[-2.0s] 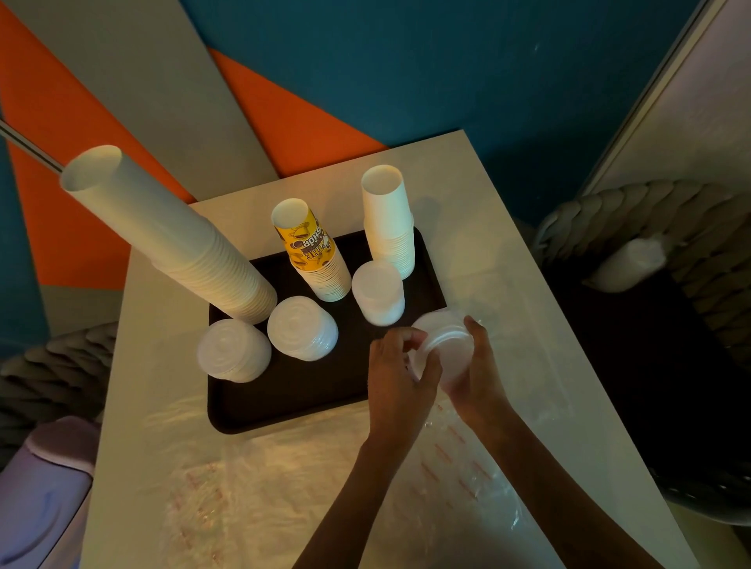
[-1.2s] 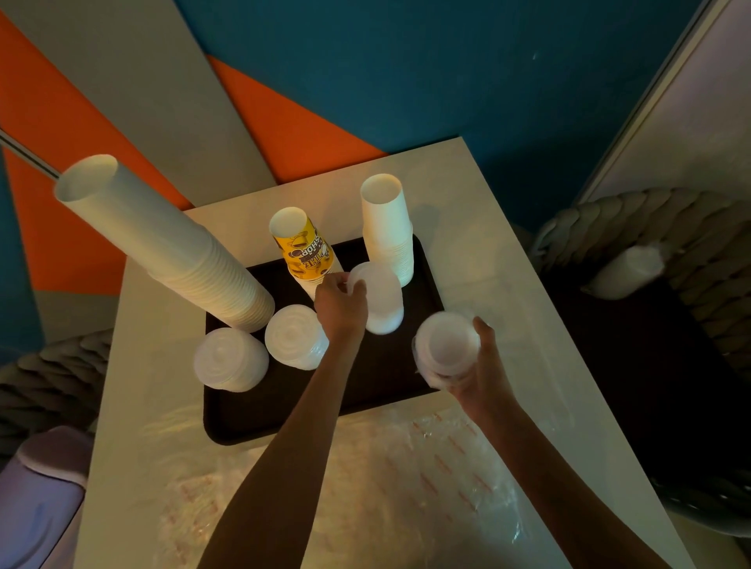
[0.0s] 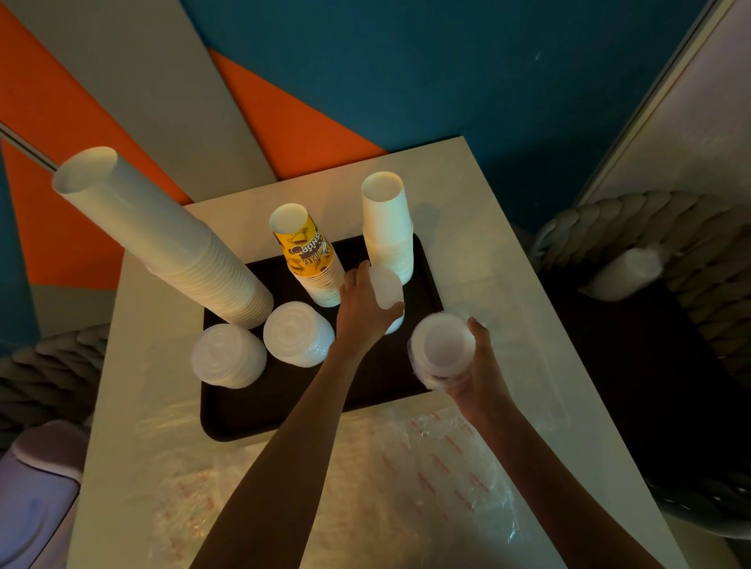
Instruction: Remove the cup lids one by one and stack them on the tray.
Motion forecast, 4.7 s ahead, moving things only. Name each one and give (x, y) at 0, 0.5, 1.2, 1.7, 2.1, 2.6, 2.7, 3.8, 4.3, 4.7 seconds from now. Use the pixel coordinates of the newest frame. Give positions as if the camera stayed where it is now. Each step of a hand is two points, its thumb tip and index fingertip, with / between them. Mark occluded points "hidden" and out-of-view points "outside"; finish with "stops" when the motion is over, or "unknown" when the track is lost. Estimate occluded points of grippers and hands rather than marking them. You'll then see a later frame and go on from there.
translucent white cup lid: (444, 344) (446, 345) (439, 360) (441, 359) (441, 361) (412, 320) (382, 292) (380, 283) (374, 285) (374, 285)
left hand: (402, 302)/(364, 259) (391, 279)/(353, 249) (426, 369)/(412, 337) (432, 371)/(420, 343) (440, 368)/(422, 342) (399, 321)/(379, 302) (369, 294)/(348, 282) (399, 295)/(361, 254) (389, 278)/(353, 247) (423, 346)/(410, 322)
right hand: (458, 318)/(444, 325) (459, 321)/(447, 328) (457, 333)/(430, 332) (457, 333)/(431, 332) (459, 324)/(435, 338) (458, 330)/(438, 333) (461, 328)/(438, 330) (461, 325)/(444, 329) (465, 322)/(441, 324) unknown

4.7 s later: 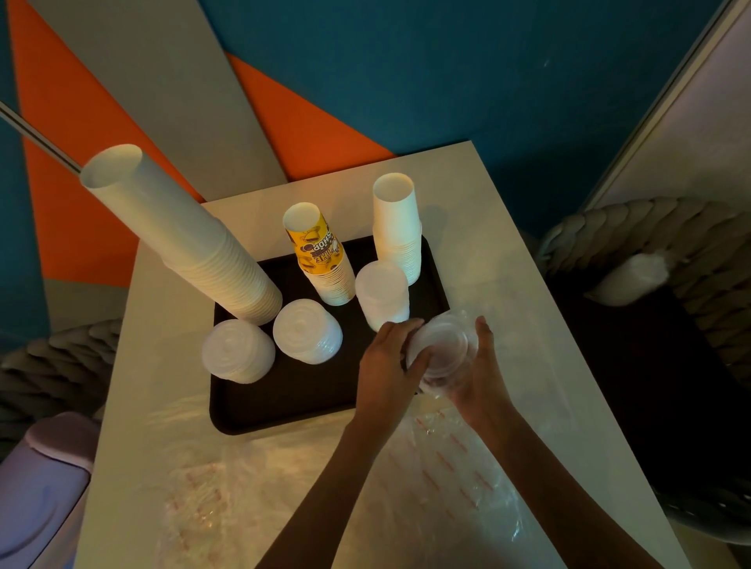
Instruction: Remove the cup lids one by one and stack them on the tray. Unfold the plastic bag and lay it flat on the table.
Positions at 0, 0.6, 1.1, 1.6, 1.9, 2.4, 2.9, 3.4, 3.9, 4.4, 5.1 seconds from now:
translucent white cup lid: (440, 348) (401, 304) (383, 283) (387, 281) (387, 280) (380, 284) stops
clear plastic bag: (444, 354) (439, 355) (440, 354) (440, 354) (440, 354) (429, 341) (407, 359) (400, 367) (398, 373) (398, 381) (415, 433)
left hand: (431, 344)/(418, 320) (377, 292)/(368, 280) (366, 266)/(354, 258) (406, 292)/(368, 253) (408, 291)/(369, 250) (443, 359)/(413, 319) (390, 327)/(393, 328) (362, 343)/(374, 350) (333, 367)/(345, 380) (325, 399)/(339, 406) (401, 370)/(405, 372)

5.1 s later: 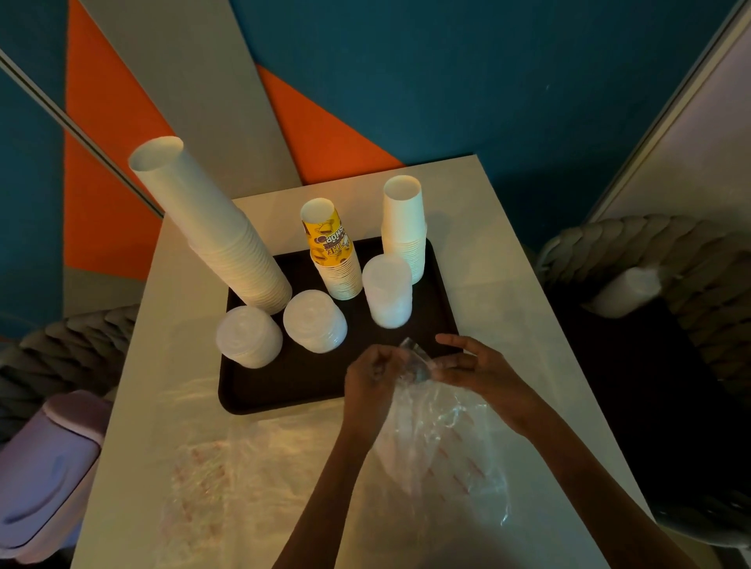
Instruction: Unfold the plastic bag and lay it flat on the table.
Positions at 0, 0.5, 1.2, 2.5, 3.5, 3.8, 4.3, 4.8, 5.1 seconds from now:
clear plastic bag: (413, 411) (418, 397) (437, 391) (318, 435) (337, 450) (339, 454) (355, 453) (340, 468) (352, 480)
left hand: (403, 353)/(406, 354) (361, 335)/(374, 345) (421, 325)/(418, 316) (245, 382)/(255, 384) (265, 393)/(271, 412) (277, 405)/(278, 414) (265, 392)/(280, 397) (273, 419)/(290, 432) (277, 445)/(286, 442)
right hand: (430, 373)/(434, 338) (443, 353)/(438, 362) (433, 316)/(431, 329) (390, 410)/(384, 427) (427, 398)/(412, 410) (420, 394)/(418, 418) (456, 383)/(431, 396) (430, 410)/(418, 411) (439, 419)/(424, 425)

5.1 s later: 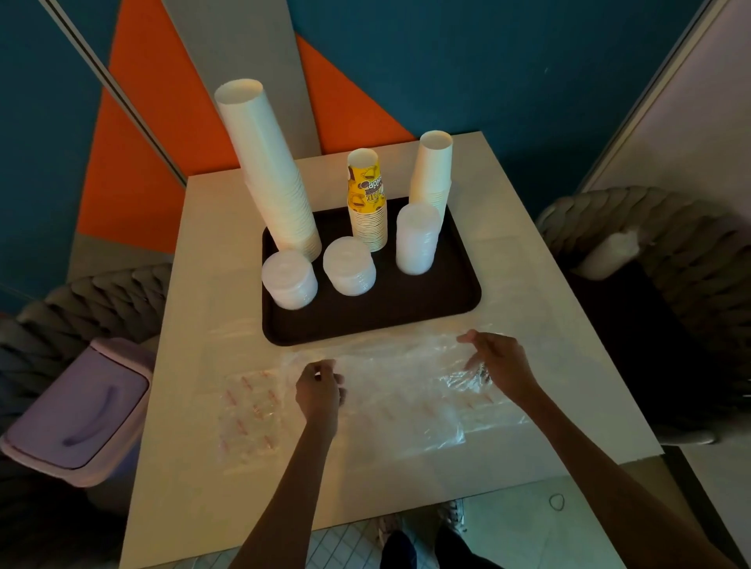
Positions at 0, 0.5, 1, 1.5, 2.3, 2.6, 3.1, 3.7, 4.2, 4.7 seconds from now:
clear plastic bag: (401, 381) (399, 376) (409, 390) (408, 394) (409, 397) (410, 399) (405, 400) stops
left hand: (327, 363)/(333, 363) (318, 364)/(326, 359) (332, 385)/(324, 379) (359, 376)/(347, 354) (368, 378)/(354, 358) (370, 382)/(355, 356) (378, 386)/(357, 358) (408, 363)/(399, 338) (540, 292)/(533, 279) (648, 230)/(632, 224)
right hand: (472, 332)/(458, 339) (472, 336)/(469, 350) (475, 372)/(478, 370) (386, 373)/(385, 350) (385, 366)/(382, 349) (383, 371)/(384, 352) (422, 370)/(431, 343) (452, 344)/(457, 342) (552, 280)/(554, 282) (652, 249)/(676, 239)

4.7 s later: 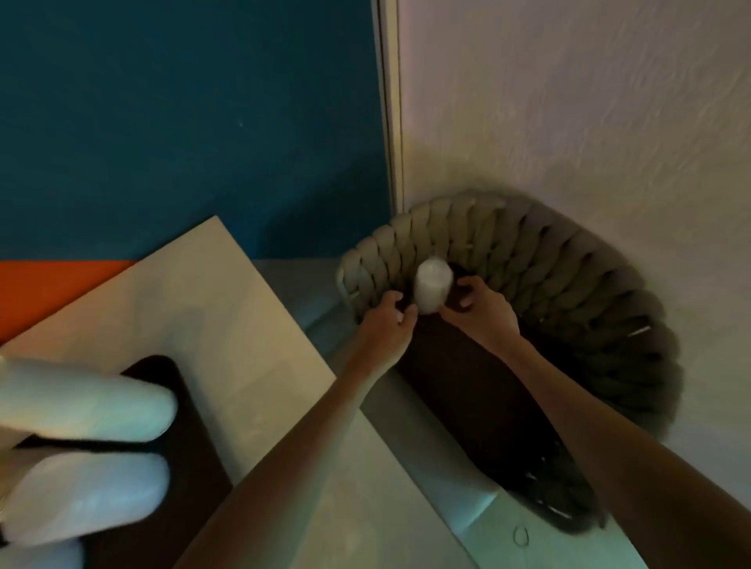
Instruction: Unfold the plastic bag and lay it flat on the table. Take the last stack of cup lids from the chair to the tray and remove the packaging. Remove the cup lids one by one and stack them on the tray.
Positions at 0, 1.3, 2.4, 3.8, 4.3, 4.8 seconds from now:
wrapped stack of cup lids: (432, 285) (377, 268) (251, 446) (271, 435) (274, 439) (275, 446)
left hand: (413, 303)/(401, 292) (367, 230)/(366, 232) (240, 436)/(223, 408) (154, 437)/(193, 425) (205, 426)/(257, 418) (263, 440)/(267, 425)
right hand: (437, 309)/(460, 279) (352, 278)/(376, 223) (215, 488)/(238, 393) (230, 491)/(269, 403) (254, 491)/(283, 406) (231, 499)/(275, 400)

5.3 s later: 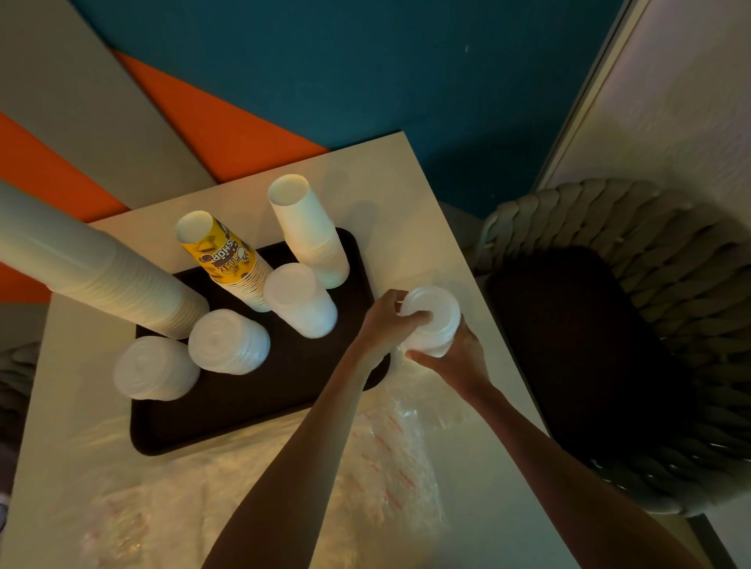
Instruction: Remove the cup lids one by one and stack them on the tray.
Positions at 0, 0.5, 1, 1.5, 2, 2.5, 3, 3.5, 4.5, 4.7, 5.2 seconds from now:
translucent white cup lid: (429, 314) (429, 315) (433, 311) (434, 308) (314, 369) (306, 364) (305, 370) (305, 370) (305, 370) (305, 370) hidden
translucent white cup lid: hidden hidden hidden hidden (431, 315) (430, 315) (429, 316) (432, 317) (311, 362) (305, 356) (312, 367)
left hand: (430, 310)/(412, 295) (431, 310)/(413, 286) (434, 308)/(421, 274) (426, 286)/(417, 272) (302, 363)/(295, 363) (297, 362)/(288, 360) (414, 310)/(403, 287) (427, 307)/(414, 284) (298, 359)/(290, 357) (291, 354)/(284, 352) (296, 366)/(289, 364)
right hand: (405, 353)/(438, 305) (401, 337)/(448, 285) (400, 335)/(434, 289) (404, 341)/(437, 294) (403, 344)/(438, 292) (403, 343)/(438, 294) (402, 343)/(438, 291) (403, 340)/(437, 291) (407, 343)/(442, 293) stops

